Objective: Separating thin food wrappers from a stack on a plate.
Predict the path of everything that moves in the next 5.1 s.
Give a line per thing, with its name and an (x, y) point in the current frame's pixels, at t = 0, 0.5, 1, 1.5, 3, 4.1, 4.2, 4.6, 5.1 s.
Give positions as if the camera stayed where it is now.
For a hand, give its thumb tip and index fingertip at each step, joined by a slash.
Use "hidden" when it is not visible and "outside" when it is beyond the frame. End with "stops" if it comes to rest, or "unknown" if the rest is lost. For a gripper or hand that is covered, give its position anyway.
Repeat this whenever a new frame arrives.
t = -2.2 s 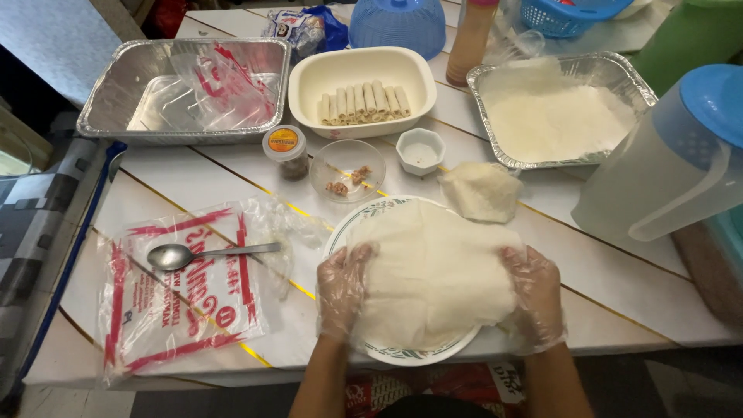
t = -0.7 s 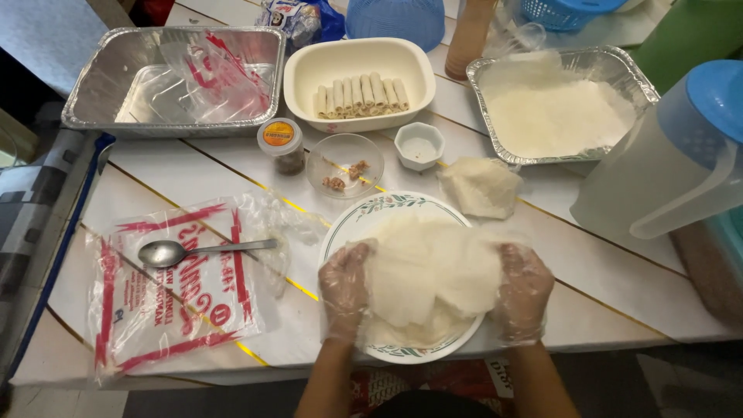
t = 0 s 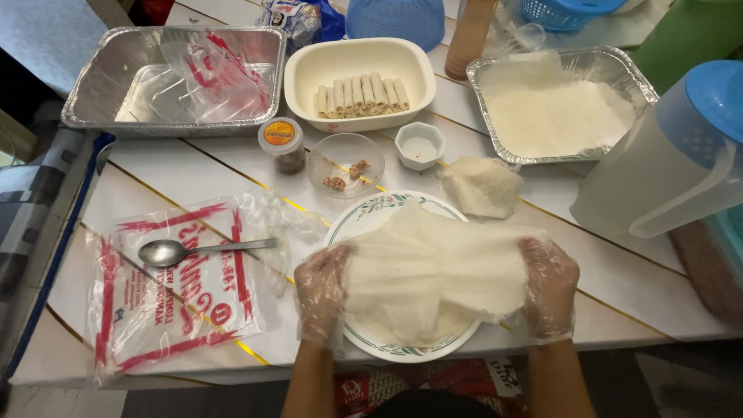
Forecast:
thin pale spring roll wrapper: (397, 284) (402, 265) (392, 265) (398, 285) (378, 287) (369, 290) (366, 289) (306, 269) (377, 335)
thin pale spring roll wrapper: (474, 269) (471, 260) (460, 265) (472, 275) (468, 275) (475, 277) (478, 277) (505, 261) (455, 230)
left hand: (352, 247)/(352, 250) (365, 256)/(365, 241) (351, 263)/(375, 252) (349, 253)/(349, 255) (330, 253)/(328, 258) (324, 255)/(322, 256) (320, 259)/(320, 257) (286, 278)/(281, 252) (371, 262)/(374, 261)
right hand: (514, 232)/(507, 254) (509, 238)/(501, 246) (489, 251)/(489, 247) (503, 257)/(505, 253) (494, 243)/(496, 258) (507, 257)/(513, 256) (510, 268)/(515, 255) (558, 251)/(551, 243) (490, 241)/(514, 200)

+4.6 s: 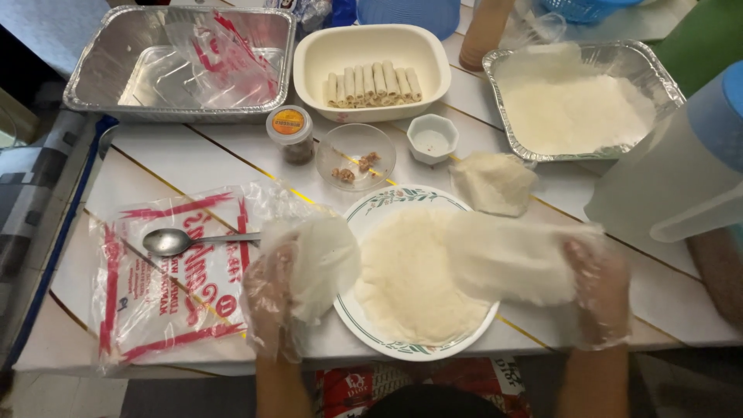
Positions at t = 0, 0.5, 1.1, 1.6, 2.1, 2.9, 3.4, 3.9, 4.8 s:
thin pale spring roll wrapper: (316, 265) (391, 338) (440, 281) (456, 267) (614, 25) (575, 107) stops
thin pale spring roll wrapper: (517, 261) (471, 229) (478, 225) (478, 225) (478, 225) (442, 235) (447, 237) (432, 243) (410, 268)
left hand: (293, 272)/(289, 245) (383, 259)/(384, 258) (389, 272)/(388, 230) (388, 258)/(369, 215) (342, 228)/(308, 196) (345, 233)/(315, 198) (349, 233)/(328, 202) (405, 255)/(404, 243) (372, 257)/(386, 249)
right hand: (572, 252)/(565, 244) (505, 242)/(533, 199) (475, 259)/(470, 226) (490, 233)/(468, 218) outside (453, 298)/(431, 248) (458, 277)/(448, 258) (477, 223)/(478, 206) (453, 301)/(427, 298)

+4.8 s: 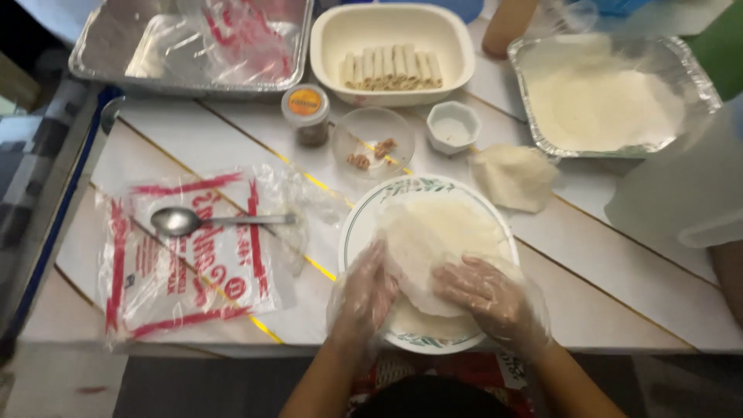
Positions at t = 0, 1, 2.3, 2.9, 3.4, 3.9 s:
thin pale spring roll wrapper: (430, 255) (460, 279) (496, 256) (479, 252) (475, 254) (475, 247)
left hand: (383, 244)/(397, 236) (439, 307)/(446, 264) (475, 311)/(474, 283) (466, 302)/(461, 282) (465, 298)/(467, 285) (465, 301)/(467, 286)
right hand: (465, 291)/(439, 288) (498, 265)/(488, 263) (486, 301)/(484, 268) (477, 296)/(474, 282) (474, 293)/(472, 294) (487, 294)/(477, 292)

